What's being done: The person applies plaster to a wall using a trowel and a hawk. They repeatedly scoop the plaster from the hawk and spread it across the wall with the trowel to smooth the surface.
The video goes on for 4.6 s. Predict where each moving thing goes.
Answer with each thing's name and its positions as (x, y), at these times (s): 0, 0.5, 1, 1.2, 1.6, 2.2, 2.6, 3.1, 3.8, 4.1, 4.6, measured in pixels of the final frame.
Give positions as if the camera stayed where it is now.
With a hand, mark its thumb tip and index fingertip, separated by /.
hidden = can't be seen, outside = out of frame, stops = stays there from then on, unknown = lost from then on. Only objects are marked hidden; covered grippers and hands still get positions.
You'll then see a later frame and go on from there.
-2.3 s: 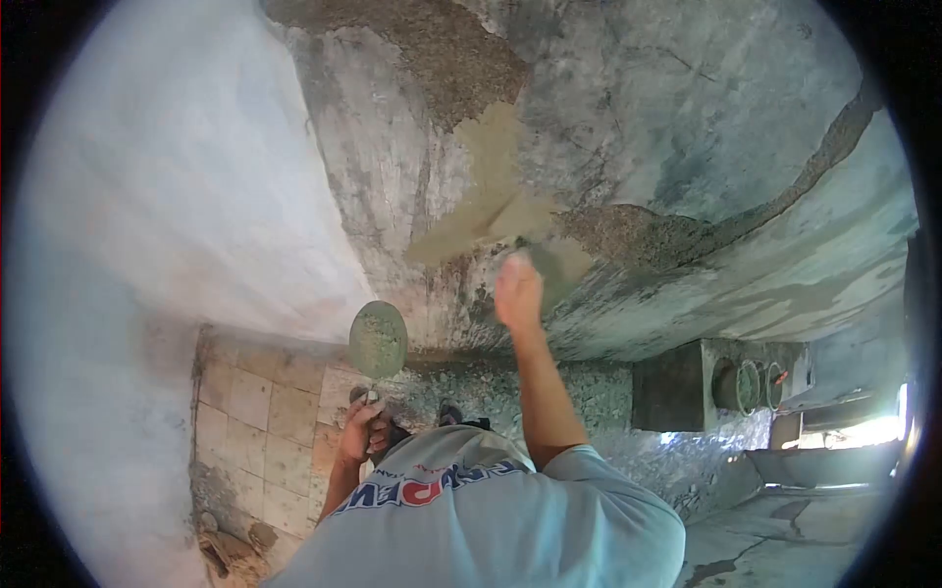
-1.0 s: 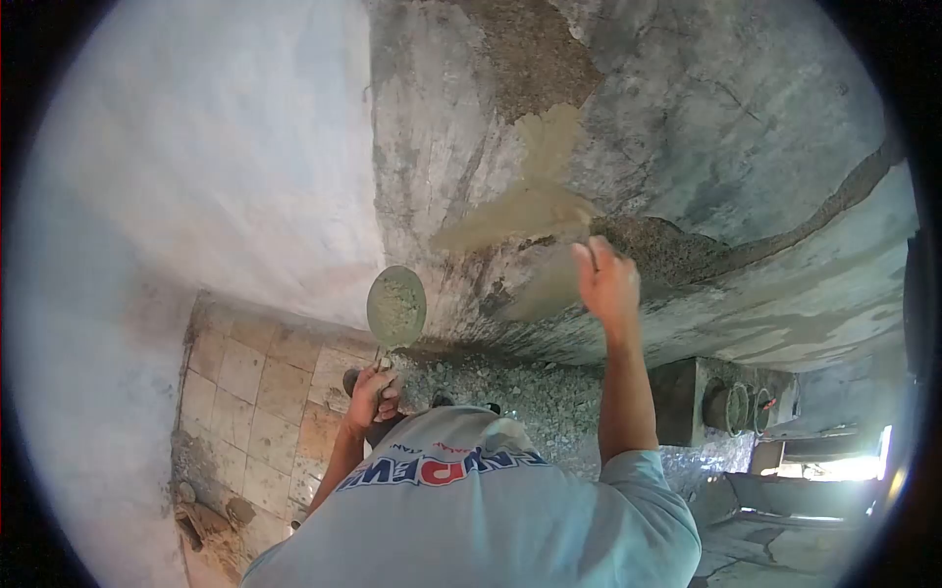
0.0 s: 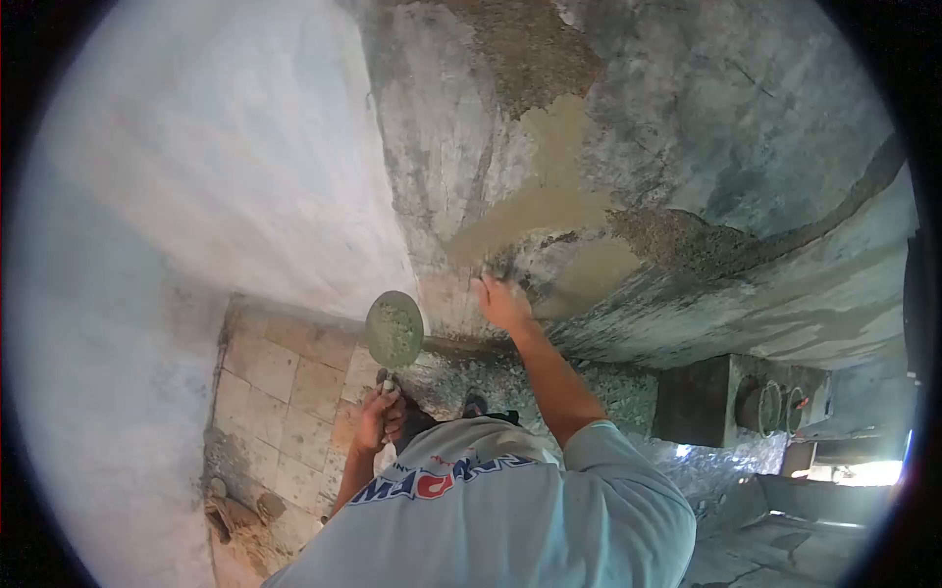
oval trowel used as a hawk: (395, 332) (394, 333) (405, 330) (379, 342) (372, 340) (420, 332) (387, 341) (390, 334) (426, 333) (398, 346) (419, 349)
pointed plastering trowel: (474, 250) (530, 234) (537, 218) (452, 263) (480, 247) (629, 218) (467, 256) (506, 238) (618, 212) (501, 234) (465, 274)
left hand: (394, 392)/(389, 401) (394, 395)/(392, 400) (403, 392)/(402, 393) (384, 402)/(383, 404) (377, 399)/(377, 400) (413, 392)/(411, 394) (389, 401)/(391, 401) (392, 392)/(390, 397) (416, 394)/(415, 396) (397, 405)/(396, 410) (412, 406)/(408, 416)
right hand: (477, 285)/(484, 279) (536, 265)/(546, 256) (534, 260)/(538, 249) (467, 288)/(475, 280) (500, 273)/(510, 269) (626, 256)/(609, 255) (479, 288)/(483, 284) (524, 266)/(536, 266) (617, 253)/(603, 254) (500, 268)/(505, 262) (478, 305)/(485, 296)

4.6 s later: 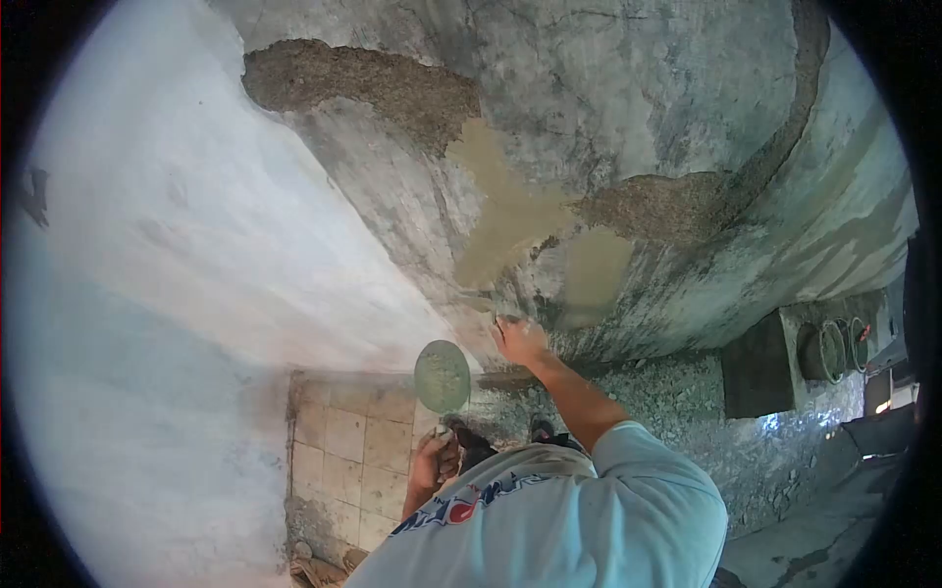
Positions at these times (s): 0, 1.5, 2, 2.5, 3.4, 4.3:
oval trowel used as a hawk: (442, 379) (434, 345) (405, 318) (400, 302) (413, 320) (419, 325)
pointed plastering trowel: (477, 304) (491, 358) (441, 354) (440, 320) (517, 200) (508, 195)
left hand: (444, 432)/(443, 442) (445, 415)/(439, 419) (422, 388)/(413, 388) (411, 380)/(406, 378) (419, 386)/(415, 383) (424, 389)/(420, 387)
right hand: (495, 330)/(501, 319) (518, 373)/(518, 360) (468, 372)/(468, 361) (463, 332)/(464, 324) (517, 245)/(519, 239) (514, 242)/(525, 254)

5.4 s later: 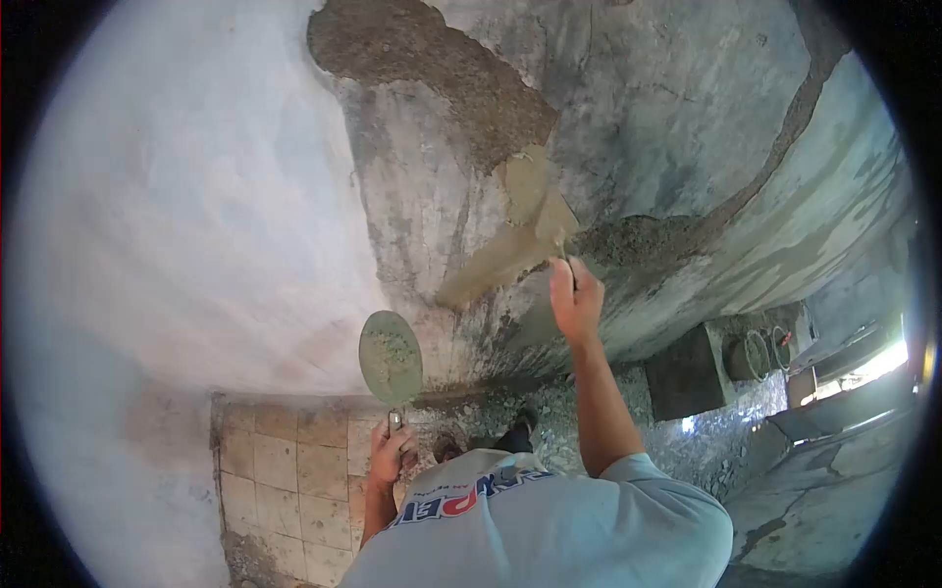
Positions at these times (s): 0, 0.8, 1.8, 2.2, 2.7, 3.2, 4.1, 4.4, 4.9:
oval trowel used as a hawk: (390, 362) (402, 355) (387, 369) (387, 366) (391, 368) (371, 380) (386, 368) (395, 359) (399, 359)
pointed plastering trowel: (556, 222) (533, 228) (578, 259) (513, 233) (505, 264) (514, 189) (528, 193) (526, 192) (543, 240)
left hand: (408, 428)/(403, 427) (414, 418)/(410, 416) (404, 431)/(400, 432) (403, 430)/(398, 433) (406, 434)/(402, 433) (391, 441)/(386, 442) (401, 429)/(395, 430) (408, 422)/(402, 422) (410, 421)/(406, 419)
right hand: (563, 264)/(555, 264) (557, 254)/(569, 251) (584, 286)/(586, 293) (515, 263)/(515, 275) (514, 299)/(511, 306) (517, 241)/(519, 238) (550, 235)/(573, 232) (555, 231)/(569, 228) (566, 267)/(579, 263)

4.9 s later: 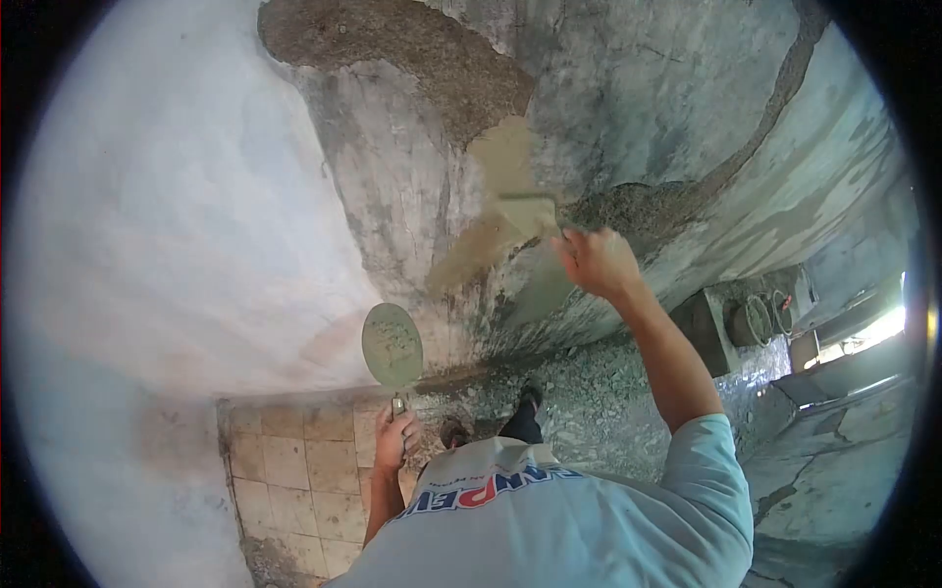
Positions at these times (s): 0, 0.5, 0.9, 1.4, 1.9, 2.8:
oval trowel used as a hawk: (393, 350) (397, 350) (386, 357) (396, 358) (391, 356) (370, 386)
pointed plastering trowel: (531, 215) (510, 208) (505, 265) (488, 253) (622, 161) (445, 283)
left hand: (410, 412)/(406, 411) (415, 410)/(412, 412) (404, 419)/(401, 418) (414, 420)/(411, 419) (409, 419)/(406, 420) (396, 447)/(391, 454)
right hand: (558, 242)/(571, 236) (542, 229)/(558, 241) (530, 292)/(541, 280) (522, 283)/(533, 264) (631, 195)/(636, 200) (460, 311)/(464, 299)

